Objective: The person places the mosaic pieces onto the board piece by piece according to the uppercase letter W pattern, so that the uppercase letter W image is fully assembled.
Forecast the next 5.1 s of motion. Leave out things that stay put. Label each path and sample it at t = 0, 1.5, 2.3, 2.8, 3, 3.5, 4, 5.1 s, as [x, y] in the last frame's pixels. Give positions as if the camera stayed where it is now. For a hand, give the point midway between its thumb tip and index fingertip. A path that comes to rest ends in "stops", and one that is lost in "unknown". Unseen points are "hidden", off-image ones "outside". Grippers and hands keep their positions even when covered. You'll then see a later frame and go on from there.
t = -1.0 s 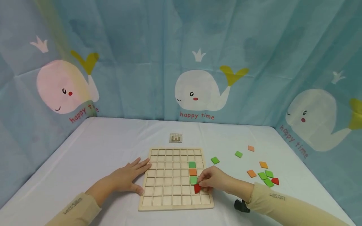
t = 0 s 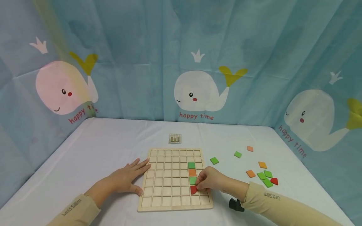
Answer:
right hand: [193, 190] [208, 165] [212, 161] [212, 163] [213, 164] [213, 165] [213, 165] [208, 159]

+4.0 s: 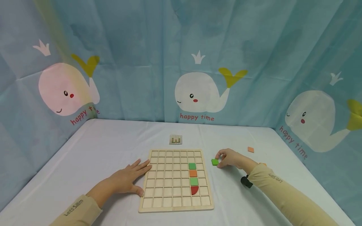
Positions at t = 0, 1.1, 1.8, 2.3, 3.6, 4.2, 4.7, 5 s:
green square tile: [215, 162] [211, 159] [204, 167] [196, 178] [186, 190] stops
right hand: [214, 166] [209, 160] [202, 168] [193, 178] [182, 191] [194, 177] [218, 151] [227, 146]

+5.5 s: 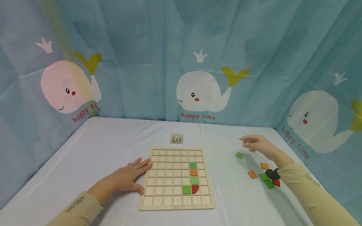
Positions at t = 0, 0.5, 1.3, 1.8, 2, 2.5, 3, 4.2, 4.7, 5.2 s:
orange square tile: [252, 151] [252, 151] [252, 151] [252, 149] [253, 150] [254, 150] [253, 150] [229, 151] [219, 154] [209, 163]
right hand: [239, 143] [245, 142] [250, 150] [252, 153] [252, 153] [253, 153] [251, 152] [226, 152] [217, 156] [206, 163]

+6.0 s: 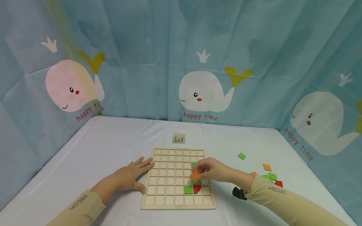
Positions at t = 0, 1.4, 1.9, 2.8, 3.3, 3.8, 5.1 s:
orange square tile: [195, 176] [180, 190] stops
right hand: [192, 178] [175, 191] [181, 182] [220, 156] [227, 152] [233, 151] [240, 160]

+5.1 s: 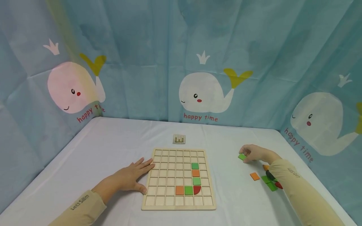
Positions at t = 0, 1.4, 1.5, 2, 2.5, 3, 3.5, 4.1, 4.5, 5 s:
green square tile: [242, 157] [240, 151] [238, 152] [227, 156] [217, 158] [212, 156] [204, 162] [194, 170] [186, 177] [181, 180]
right hand: [240, 160] [236, 154] [234, 154] [223, 158] [213, 159] [209, 157] [201, 163] [190, 171] [183, 177] [178, 181]

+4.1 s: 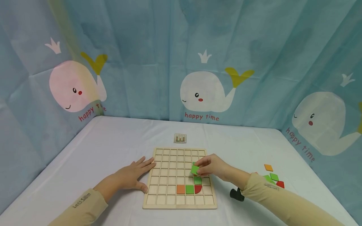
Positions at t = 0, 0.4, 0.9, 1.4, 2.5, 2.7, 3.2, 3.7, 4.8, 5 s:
green square tile: [195, 169] [187, 176] [182, 179] stops
right hand: [191, 171] [184, 177] [179, 180] [177, 182] [203, 163] [209, 162] [226, 158] [242, 166] [253, 178] [253, 178]

